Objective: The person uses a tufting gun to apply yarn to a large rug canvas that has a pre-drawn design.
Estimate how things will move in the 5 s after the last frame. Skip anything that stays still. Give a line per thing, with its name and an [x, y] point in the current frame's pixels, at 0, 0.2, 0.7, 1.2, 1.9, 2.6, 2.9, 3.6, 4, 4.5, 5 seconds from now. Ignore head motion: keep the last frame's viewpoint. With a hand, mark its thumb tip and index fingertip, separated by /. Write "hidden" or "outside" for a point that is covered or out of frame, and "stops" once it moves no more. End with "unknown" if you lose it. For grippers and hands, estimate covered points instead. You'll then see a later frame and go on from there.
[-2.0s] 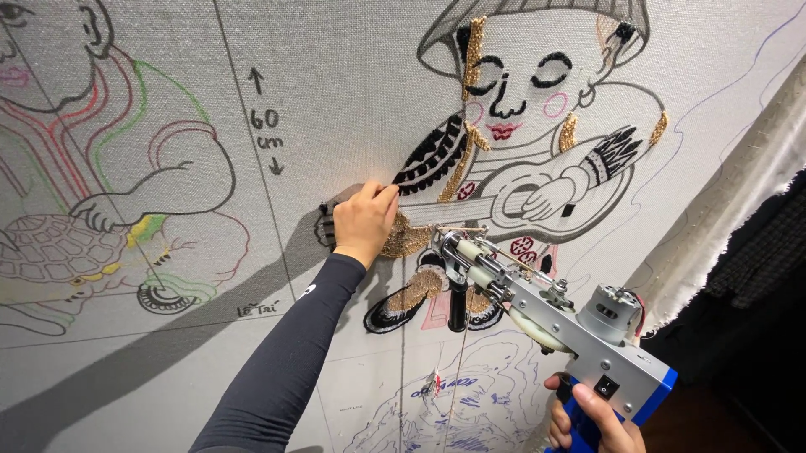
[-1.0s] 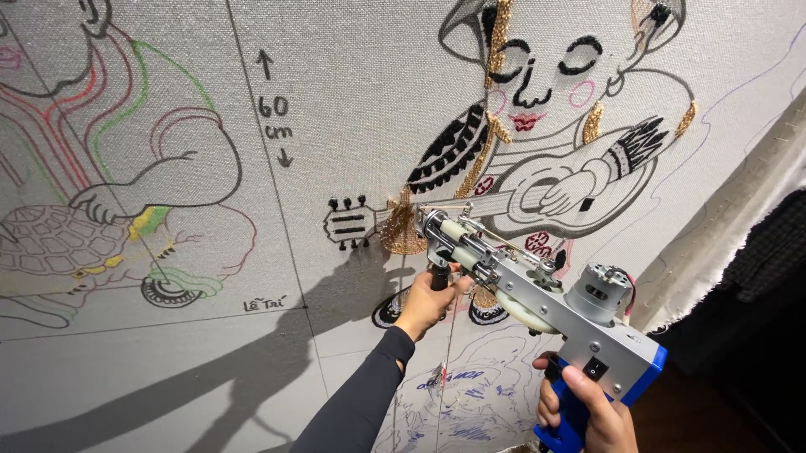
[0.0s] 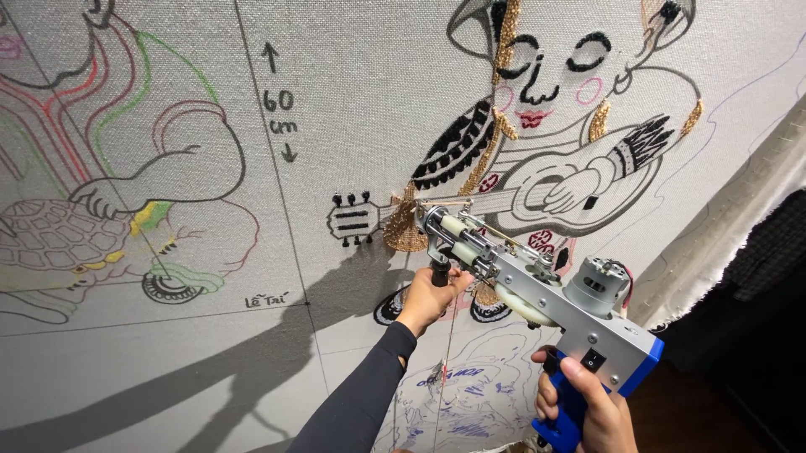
silver and blue tufting gun: [554, 307] [550, 303] [524, 294] [505, 289] [505, 286] [511, 286] [534, 295] [563, 318] [555, 317] [553, 314] [498, 309]
left hand: [470, 279]/[464, 280] [468, 273]/[463, 272] [451, 261]/[446, 259] [441, 254]/[436, 253] [440, 249]/[435, 246] [442, 244]/[437, 240] [456, 263]/[457, 260] [477, 283]/[474, 279] [473, 287]/[469, 282] [473, 285]/[469, 284] [447, 262]/[446, 269]
right hand: [568, 361]/[538, 357] [564, 356]/[536, 354] [521, 345]/[515, 340] [496, 337]/[493, 337] [496, 335]/[491, 337] [501, 334]/[495, 339] [533, 352]/[523, 348] [575, 378]/[566, 361] [565, 379]/[542, 370] [560, 371]/[537, 365] [494, 363]/[501, 347]

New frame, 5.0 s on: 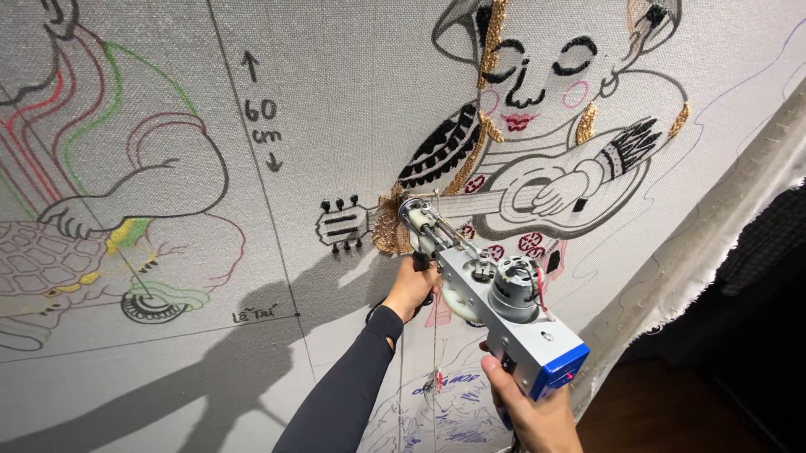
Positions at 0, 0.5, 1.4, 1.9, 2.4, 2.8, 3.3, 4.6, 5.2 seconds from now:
silver and blue tufting gun: [491, 310] [489, 305] [550, 310] [565, 319] [552, 316] [549, 313] [508, 292] [573, 315] [587, 317]
left hand: [439, 265]/[438, 271] [438, 258]/[434, 269] [457, 269]/[455, 272] [471, 286]/[463, 288] [467, 287]/[462, 287] [466, 286]/[463, 286] [447, 258]/[446, 262] [472, 283]/[478, 285] [420, 229]/[406, 225]
right hand: [489, 364]/[495, 347] [480, 355]/[490, 355] [554, 369]/[541, 352] [583, 380]/[548, 363] [567, 373]/[547, 357] [563, 369]/[537, 361] [507, 344]/[506, 345] [589, 379]/[552, 363] [608, 382]/[563, 364]

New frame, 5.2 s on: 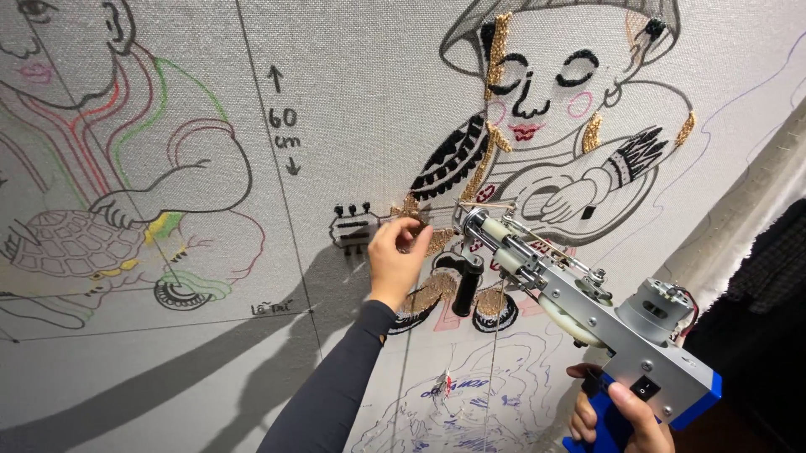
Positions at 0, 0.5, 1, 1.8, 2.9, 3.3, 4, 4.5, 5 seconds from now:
left hand: [434, 233]/[421, 229] [413, 212]/[408, 215] [422, 217]/[409, 219] [411, 211]/[406, 217] [415, 217]/[407, 220] [413, 220]/[408, 222] [408, 214]/[402, 218] [418, 206]/[408, 208] [407, 200]/[403, 204]

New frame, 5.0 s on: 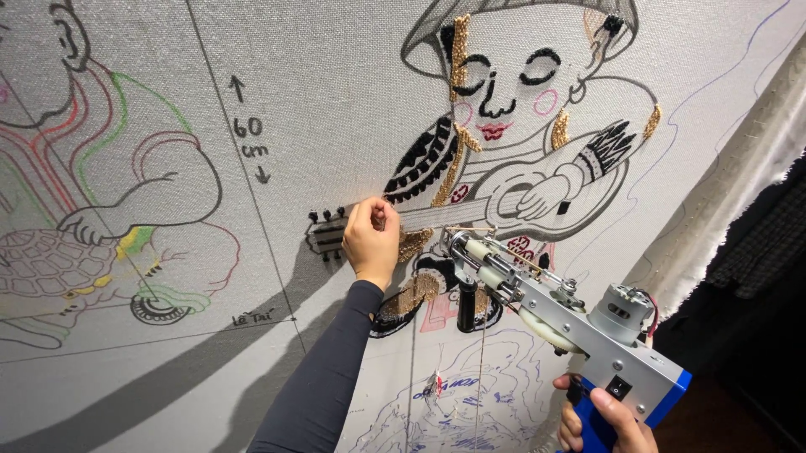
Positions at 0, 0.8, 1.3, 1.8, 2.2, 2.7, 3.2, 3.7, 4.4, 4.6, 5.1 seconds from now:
left hand: [388, 207]/[384, 211] [394, 209]/[383, 204] [377, 207]/[375, 209] [393, 205]/[383, 204] [385, 203]/[380, 202] [369, 206]/[368, 207] [386, 222]/[381, 218] [406, 236]/[389, 229] [397, 253]/[383, 239] [383, 248]/[388, 237] [393, 277]/[378, 268]

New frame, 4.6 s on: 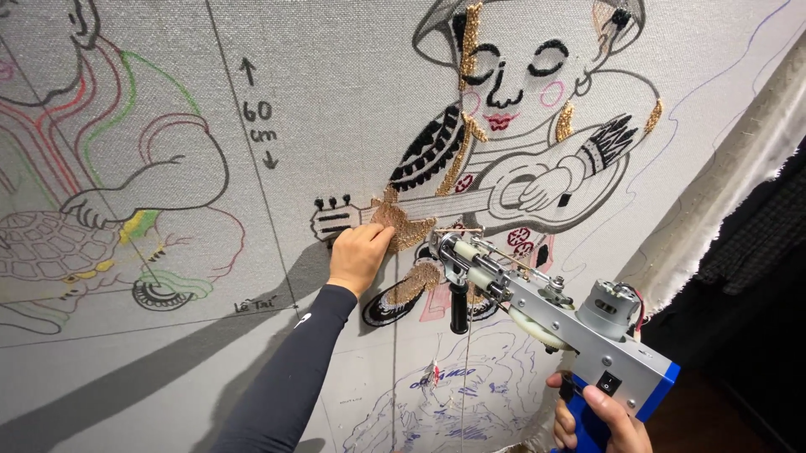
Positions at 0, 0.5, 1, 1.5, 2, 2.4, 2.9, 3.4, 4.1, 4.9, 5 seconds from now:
silver and blue tufting gun: [568, 328] [572, 327] [571, 329] [565, 334] [556, 328] [548, 314] [546, 308] [536, 302] [494, 294] stops
left hand: [385, 239]/[391, 228] [395, 267]/[380, 258] [405, 287]/[396, 287] [462, 303]/[455, 284] [466, 298]/[466, 302] [458, 283]/[455, 279] [457, 278]/[456, 275] [455, 272]/[453, 269] [432, 256]/[433, 260] stops
right hand: [592, 389]/[556, 381] [594, 390]/[559, 381] [593, 393]/[558, 382] [599, 399]/[554, 380] [583, 396]/[548, 376] [569, 379]/[534, 363] [569, 374]/[533, 359] [552, 361]/[522, 350] [479, 349]/[480, 342] stops

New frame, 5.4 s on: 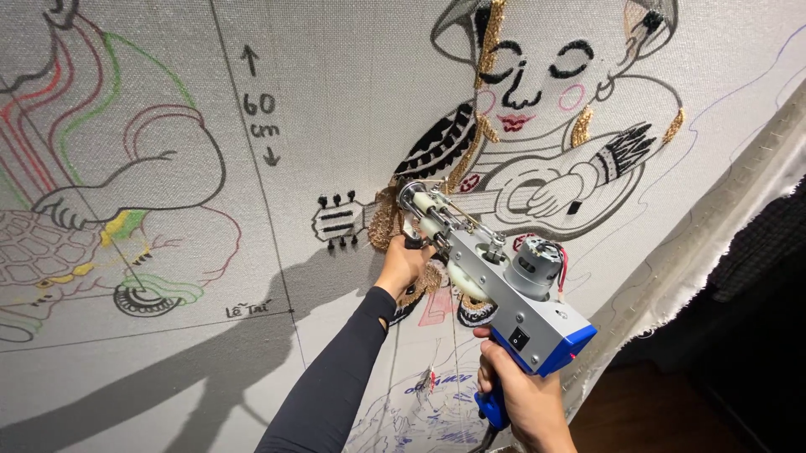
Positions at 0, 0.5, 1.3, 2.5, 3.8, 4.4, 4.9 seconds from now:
silver and blue tufting gun: [500, 287] [495, 283] [501, 280] [562, 316] [546, 314] [546, 312] [538, 304]
left hand: [436, 246]/[429, 249] [434, 239]/[429, 244] [432, 239]/[426, 241] [469, 280]/[461, 276] [460, 283]/[451, 282] [460, 283]/[453, 280] [461, 274]/[449, 273]
right hand: [486, 346]/[481, 335] [480, 341]/[479, 337] [482, 341]/[476, 334] [564, 388]/[542, 363] [547, 382]/[531, 363] [550, 381]/[529, 361] [538, 370]/[521, 354]

